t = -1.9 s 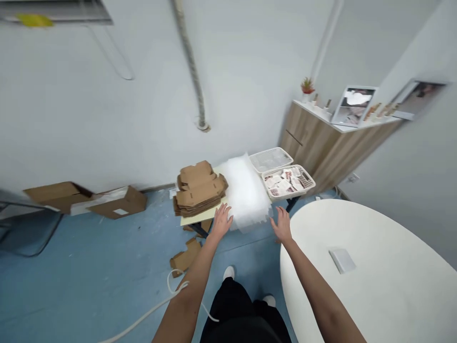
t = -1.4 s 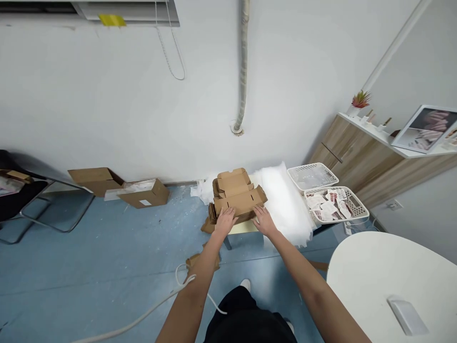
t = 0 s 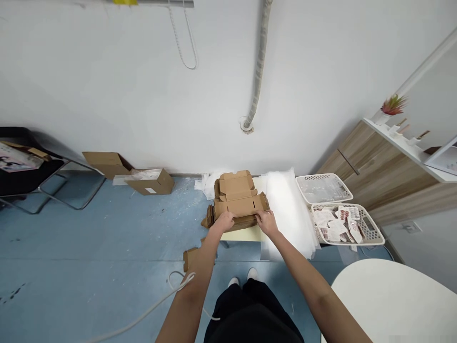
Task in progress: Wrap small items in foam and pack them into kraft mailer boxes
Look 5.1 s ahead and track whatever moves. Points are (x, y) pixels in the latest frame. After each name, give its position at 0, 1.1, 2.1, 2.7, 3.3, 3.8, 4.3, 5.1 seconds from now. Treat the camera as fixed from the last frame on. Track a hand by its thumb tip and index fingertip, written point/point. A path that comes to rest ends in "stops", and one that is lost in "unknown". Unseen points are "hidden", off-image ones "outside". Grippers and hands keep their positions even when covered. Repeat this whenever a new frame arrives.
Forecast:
flat kraft cardboard blank: (239, 197) (172, 202) (172, 229) (172, 229) hidden hidden hidden hidden
kraft mailer box: hidden (239, 202) (240, 200) (244, 193) (378, 323) outside outside outside
left hand: (232, 220)/(238, 218) (150, 213)/(154, 209) (232, 221)/(235, 220) (233, 211)/(242, 204) (333, 313)/(352, 320) outside outside outside
right hand: (259, 215)/(254, 213) (235, 223)/(236, 213) (250, 215)/(243, 211) (256, 211)/(247, 204) outside/(370, 337) outside outside outside

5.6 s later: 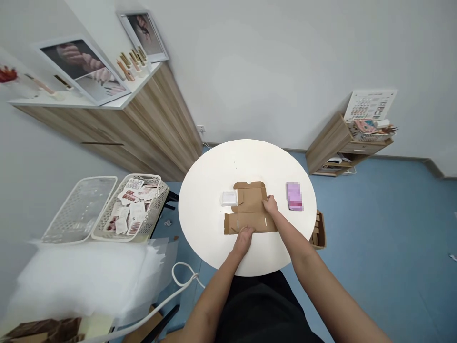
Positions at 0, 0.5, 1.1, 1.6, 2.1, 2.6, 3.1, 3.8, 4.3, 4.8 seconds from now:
kraft mailer box: (250, 210) (251, 213) (251, 214) (252, 215) (252, 217) (249, 216) (250, 215) (250, 214) (253, 215) (256, 216)
left hand: (250, 233)/(257, 231) (254, 235)/(259, 233) (254, 231)/(255, 210) (255, 235)/(255, 211) (256, 234)/(254, 211) (256, 235)/(252, 211) (255, 231)/(255, 214) (255, 233)/(255, 213) (259, 234)/(258, 216) (243, 226)/(243, 213)
right hand: (264, 201)/(267, 198) (265, 207)/(264, 208) (265, 210)/(265, 213) (273, 210)/(273, 210) unknown

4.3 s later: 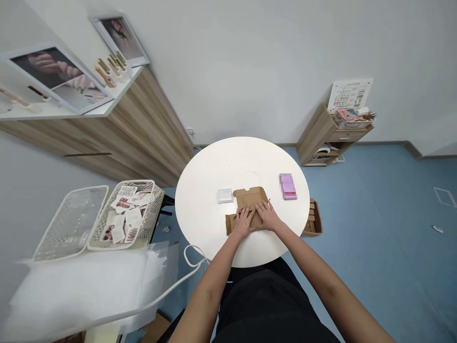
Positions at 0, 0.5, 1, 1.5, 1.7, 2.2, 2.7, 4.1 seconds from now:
left hand: (256, 226)/(254, 209) (240, 221)/(239, 208) (241, 227)/(241, 213) (235, 232)/(234, 233) (240, 230)/(241, 230) (231, 228)/(228, 225) (241, 224)/(243, 223) (225, 202)/(223, 204)

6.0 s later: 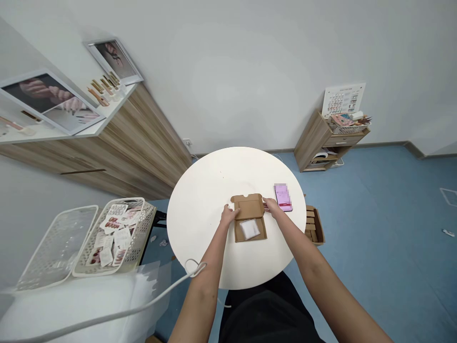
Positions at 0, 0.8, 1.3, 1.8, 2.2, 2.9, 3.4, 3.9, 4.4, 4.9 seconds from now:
kraft mailer box: (249, 218) (251, 228) (252, 235) (250, 226) (248, 222) (247, 218) (245, 218) (245, 218) (258, 229) (366, 260)
left hand: (238, 209)/(229, 204) (237, 224)/(236, 215) (236, 253)/(241, 238) (236, 240)/(235, 232) (231, 220)/(231, 226) (232, 216)/(229, 218) (230, 221)/(233, 210) (231, 232)/(233, 217) (244, 230)/(249, 221) (345, 259)/(343, 246)
right hand: (262, 198)/(261, 200) (267, 220)/(261, 213) (272, 249)/(264, 234) (268, 234)/(263, 223) (263, 216)/(259, 212) (261, 212)/(257, 208) (263, 216)/(258, 207) (264, 223)/(258, 210) (272, 235)/(270, 224) (391, 272)/(386, 253)

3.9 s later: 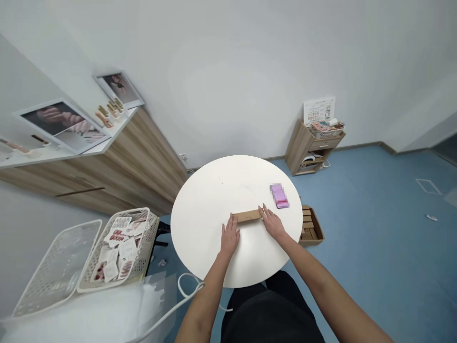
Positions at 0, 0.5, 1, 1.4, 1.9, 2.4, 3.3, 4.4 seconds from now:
kraft mailer box: (248, 216) (261, 223) (358, 237) (334, 236) (302, 231) (304, 234) hidden hidden
left hand: (236, 231)/(236, 216) (248, 226)/(252, 217) (341, 239)/(337, 229) (313, 248)/(308, 237) (299, 240)/(297, 228) (309, 249)/(303, 239) (243, 304)/(243, 292) (50, 319)/(31, 320)
right hand: (265, 220)/(259, 208) (274, 228)/(271, 217) (380, 244)/(373, 228) (347, 243)/(340, 236) (310, 235)/(305, 232) (317, 247)/(309, 235) (276, 247)/(272, 249) (55, 302)/(51, 299)

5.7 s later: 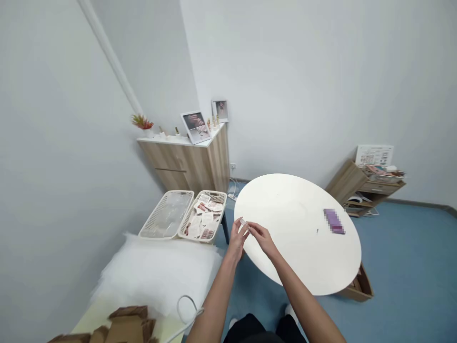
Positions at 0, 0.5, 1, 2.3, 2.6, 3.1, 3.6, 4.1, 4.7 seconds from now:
clear hinged plastic case: (243, 226) (309, 224) (294, 237) (290, 235) stops
card of press-on nails: hidden hidden hidden (207, 236) (209, 233) (243, 212) (287, 236) (286, 243) (291, 245)
left hand: (246, 224)/(243, 218) (306, 221)/(297, 216) (282, 233)/(281, 233) (208, 251)/(206, 235) (208, 247)/(204, 234) (240, 225)/(232, 214) (283, 249)/(279, 231) (287, 248)/(284, 236) (288, 249)/(287, 238)
right hand: (249, 228)/(245, 223) (320, 222)/(307, 219) (306, 234)/(305, 238) (208, 233)/(206, 232) (209, 229)/(209, 230) (244, 207)/(246, 209) (290, 232)/(291, 234) (300, 235)/(298, 231) (292, 234)/(286, 224)

